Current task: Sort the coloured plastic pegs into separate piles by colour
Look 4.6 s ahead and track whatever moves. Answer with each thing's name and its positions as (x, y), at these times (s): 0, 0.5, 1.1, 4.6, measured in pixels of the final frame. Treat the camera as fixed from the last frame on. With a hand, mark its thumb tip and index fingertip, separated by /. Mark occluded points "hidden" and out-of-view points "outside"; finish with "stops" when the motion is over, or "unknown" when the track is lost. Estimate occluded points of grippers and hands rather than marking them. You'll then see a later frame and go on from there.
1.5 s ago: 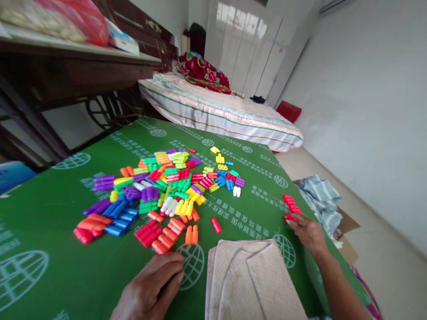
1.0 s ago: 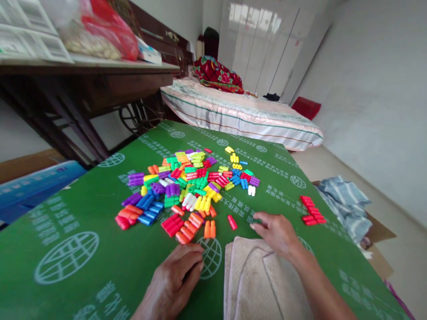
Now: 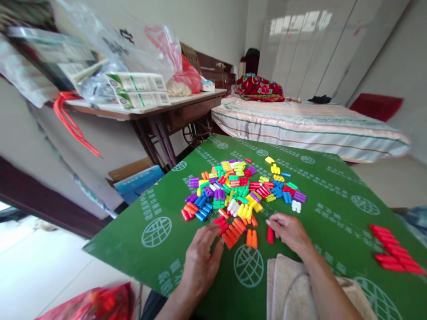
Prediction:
red peg block: (221, 224) (218, 228) (213, 227) (378, 242)
left hand: (222, 241)/(224, 234) (220, 234)/(222, 223) (221, 229)/(220, 222) (240, 265)/(241, 257)
right hand: (268, 222)/(268, 228) (270, 225)/(268, 227) (270, 222)/(268, 225) (384, 259)/(365, 238)

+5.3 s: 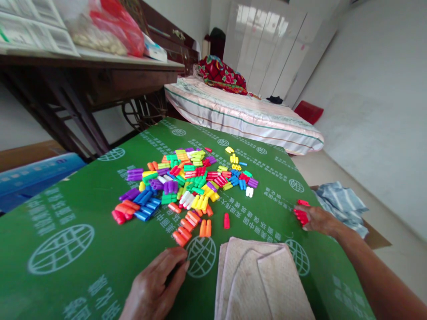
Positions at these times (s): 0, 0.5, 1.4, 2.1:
red peg block: (302, 216) (312, 225) stops
red peg block: (119, 216) (119, 216) (113, 221) (128, 216)
left hand: (188, 267)/(189, 257) (188, 267)/(189, 260) (122, 223)/(122, 210) (140, 219)/(132, 212)

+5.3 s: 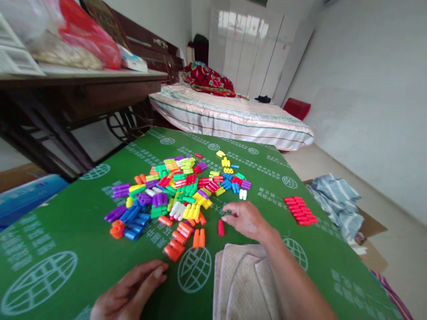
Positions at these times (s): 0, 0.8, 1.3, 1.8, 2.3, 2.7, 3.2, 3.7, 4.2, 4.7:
orange peg block: (117, 228) (115, 238) (124, 239) (160, 241) hidden hidden hidden hidden hidden hidden
white peg block: (177, 211) (177, 211) (177, 211) (177, 211) (177, 219) (186, 224) (186, 224) (186, 224) (186, 224) hidden
red peg block: hidden hidden hidden hidden hidden hidden hidden (170, 218) (165, 228) (164, 248)
green and lime joined peg blocks: hidden hidden hidden hidden hidden hidden hidden hidden (183, 201) (190, 219)
right hand: (224, 218)/(222, 214) (223, 219)/(221, 220) (224, 218)/(222, 219) (224, 219)/(222, 219) (221, 223)/(221, 221) (222, 222)/(222, 221) (223, 221)/(221, 221) (222, 221)/(221, 221) (222, 220)/(221, 220) (201, 207)/(205, 202)

